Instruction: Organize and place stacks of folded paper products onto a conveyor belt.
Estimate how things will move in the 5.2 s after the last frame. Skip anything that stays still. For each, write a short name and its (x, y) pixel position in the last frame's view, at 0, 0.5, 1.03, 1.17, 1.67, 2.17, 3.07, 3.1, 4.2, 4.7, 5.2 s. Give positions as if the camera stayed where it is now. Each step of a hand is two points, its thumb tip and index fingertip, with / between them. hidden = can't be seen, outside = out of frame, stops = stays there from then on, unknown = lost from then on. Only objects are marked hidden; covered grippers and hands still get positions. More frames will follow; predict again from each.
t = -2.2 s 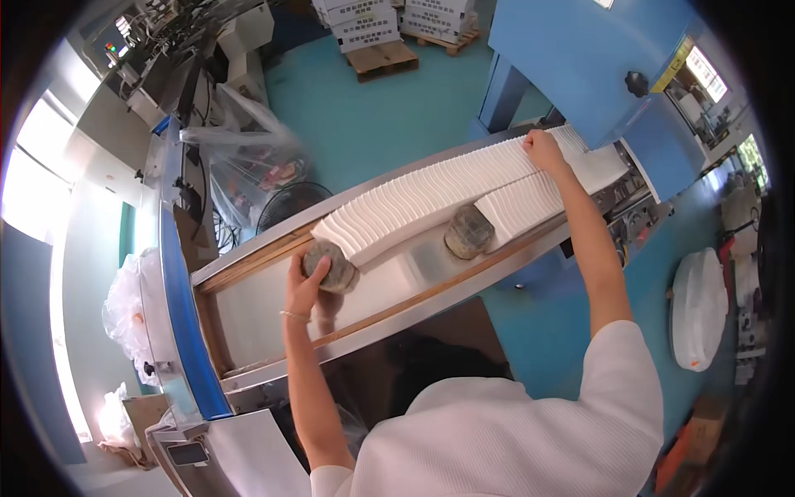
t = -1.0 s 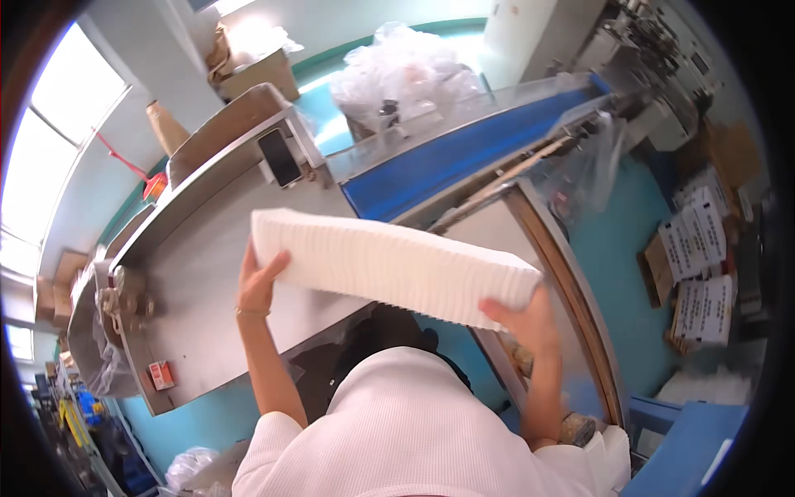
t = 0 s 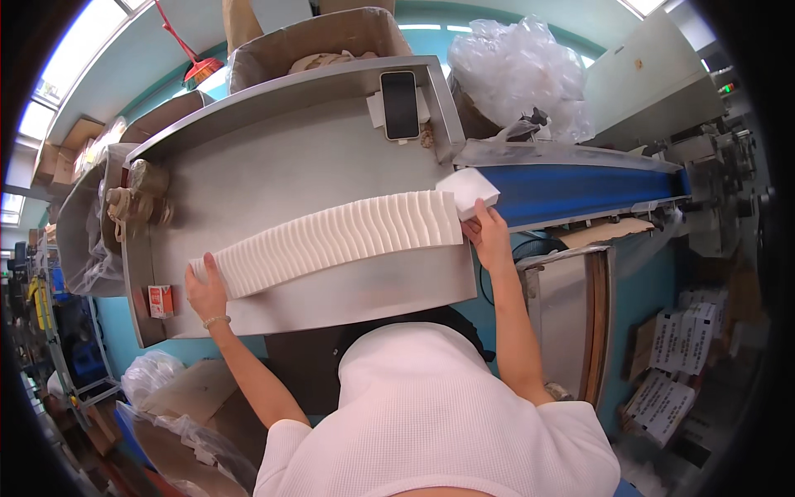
long stack of folded white napkins: (329, 237) (338, 235) (345, 232) (338, 233) (343, 228) (348, 228) (354, 229) stops
small folded napkin bundle: (468, 190) (587, 170) (587, 170) (587, 170) (587, 170) (587, 170) (587, 170) (587, 170) hidden hidden hidden
small folded napkin bundle: hidden (463, 224) (496, 177) (496, 177) (496, 177) (496, 177) (496, 177) (496, 177) hidden hidden hidden
right hand: (476, 201)/(465, 207) (460, 226)/(447, 227) (469, 207)/(458, 208) (450, 210)/(441, 212) (451, 212)/(443, 216) (450, 215)/(440, 218) (462, 226)/(453, 228) (464, 226)/(455, 228) (478, 221)/(470, 220) (467, 230)/(454, 231) (450, 215)/(445, 218)

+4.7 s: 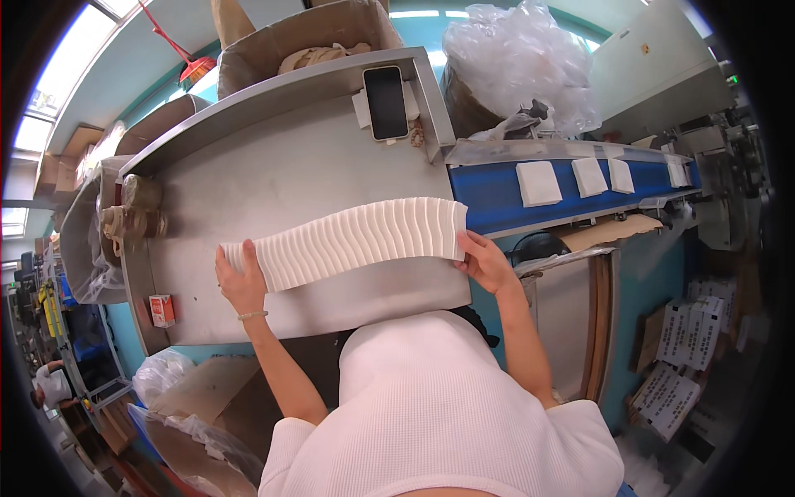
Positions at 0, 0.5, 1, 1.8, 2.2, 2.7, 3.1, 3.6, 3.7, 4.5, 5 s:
long stack of folded white napkins: (348, 239) (343, 242) (346, 240) (352, 238) (356, 238) (359, 235) stops
left hand: (246, 242)/(217, 247) (252, 243)/(221, 247) (253, 244)/(222, 248) (229, 251)/(221, 249) (237, 249)/(238, 241) (243, 250)/(243, 244) (260, 245)/(236, 240) (265, 246)/(239, 240) (267, 244)/(240, 239) (284, 242)/(251, 233) (283, 242)/(252, 233)
right hand: (460, 235)/(448, 234) (441, 220)/(437, 220) (449, 230)/(433, 230) (454, 219)/(441, 216) (448, 217)/(442, 219) (462, 213)/(457, 213) (460, 226)/(453, 226) (445, 225)/(429, 229) (448, 242)/(442, 238) (454, 234)/(446, 229) (441, 227)/(431, 228)

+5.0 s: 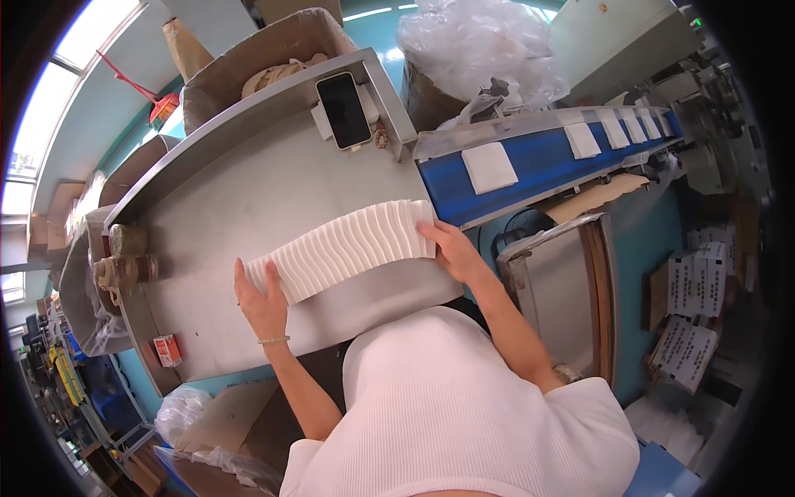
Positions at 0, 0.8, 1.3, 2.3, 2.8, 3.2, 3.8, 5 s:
long stack of folded white napkins: (344, 245) (348, 246) (350, 248) (360, 241) (355, 240) (356, 239) (359, 240) (361, 244)
left hand: (268, 265)/(237, 261) (272, 262)/(240, 256) (290, 266)/(249, 256) (303, 265)/(259, 253) (306, 261)/(261, 250) (314, 261)/(267, 245) (314, 261)/(267, 246) (321, 259)/(272, 243)
right hand: (421, 224)/(412, 226) (419, 229)/(411, 223) (423, 222)/(422, 223) (443, 206)/(433, 207) (431, 224)/(422, 227) (415, 213)/(415, 214) (439, 207)/(432, 205) (428, 224)/(420, 224)

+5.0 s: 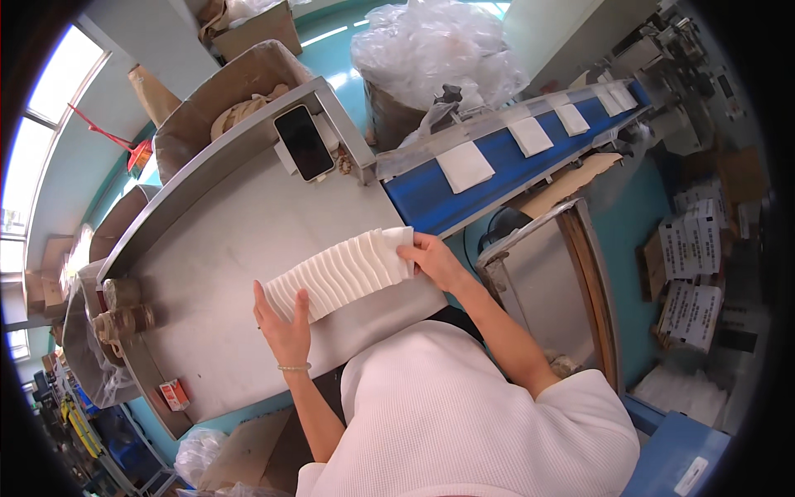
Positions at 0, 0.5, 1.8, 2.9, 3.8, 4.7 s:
left hand: (303, 292)/(255, 283) (308, 293)/(260, 284) (332, 292)/(275, 276) (361, 285)/(299, 263) (376, 282)/(318, 256) (366, 279)/(315, 256)
right hand: (401, 242)/(394, 243) (385, 242)/(379, 248) (390, 259)/(381, 260) (382, 260)/(377, 259) (373, 254)/(375, 252) (390, 248)/(382, 253)

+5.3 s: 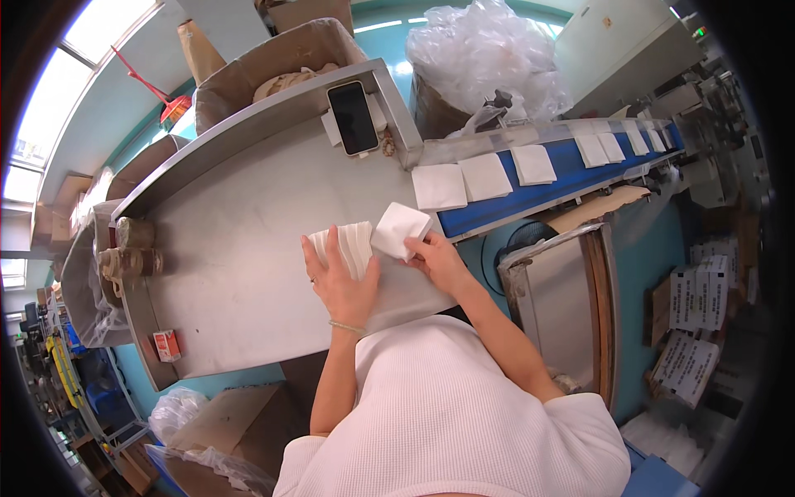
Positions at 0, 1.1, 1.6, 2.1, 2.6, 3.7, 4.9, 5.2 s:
long stack of folded white napkins: (344, 247) (355, 249) (381, 248) (387, 246) (371, 247) (380, 247) (396, 248) (382, 241)
left hand: (375, 261)/(334, 228) (381, 262)/(347, 228) (382, 255)/(338, 234) (388, 258)/(351, 234) (399, 261)/(342, 231) (400, 259)/(364, 230) (411, 266)/(376, 230) (370, 252)/(371, 234)
right hand: (405, 242)/(398, 243) (396, 224)/(398, 213) (413, 243)/(403, 248) (429, 237)/(419, 240) (414, 245)/(408, 244) (414, 252)/(407, 254) (412, 249)/(404, 257) (448, 227)/(437, 230)

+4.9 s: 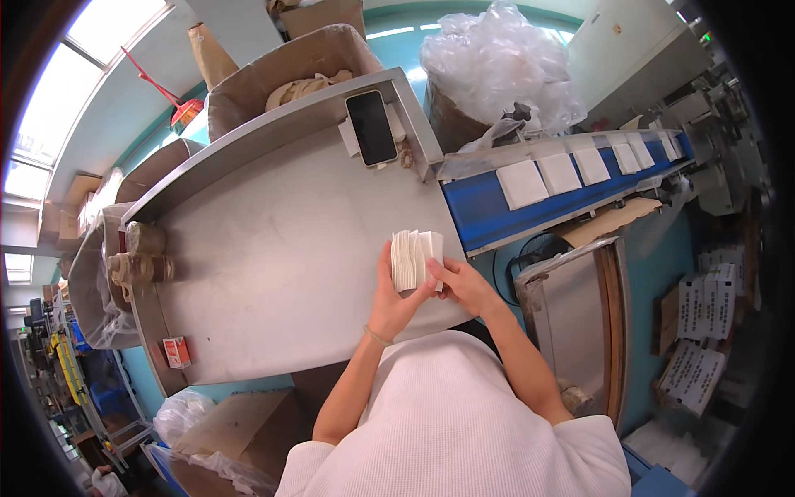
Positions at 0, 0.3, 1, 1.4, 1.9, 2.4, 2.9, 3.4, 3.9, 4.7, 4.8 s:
long stack of folded white napkins: (412, 260) (398, 253) (462, 220) (538, 174) (538, 174) (538, 174) hidden hidden hidden hidden hidden
tape-wrapped round weight: (576, 398) (576, 398) (576, 398) (576, 398) (576, 398) (575, 406) (606, 404) (604, 445) stops
tape-wrapped round weight: hidden hidden (584, 437) (584, 437) (584, 437) (584, 437) (584, 437) (584, 429) (607, 409) stops
long stack of folded white napkins: hidden hidden hidden (571, 488) (571, 488) (571, 488) (571, 488) (571, 488) (572, 474) (578, 440) (580, 432)
left hand: (430, 280)/(394, 243) (389, 265)/(389, 247) (392, 262)/(414, 260) (421, 274)/(435, 274) (533, 334)/(537, 326) (559, 413)/(587, 388) (600, 405)/(617, 384) (583, 435)/(599, 418) (589, 423)/(583, 418) (587, 382)/(582, 365) (584, 378)/(580, 360)
right hand: (430, 263)/(421, 270) (466, 240)/(454, 243) (481, 234)/(474, 234) (477, 291)/(468, 290) unknown

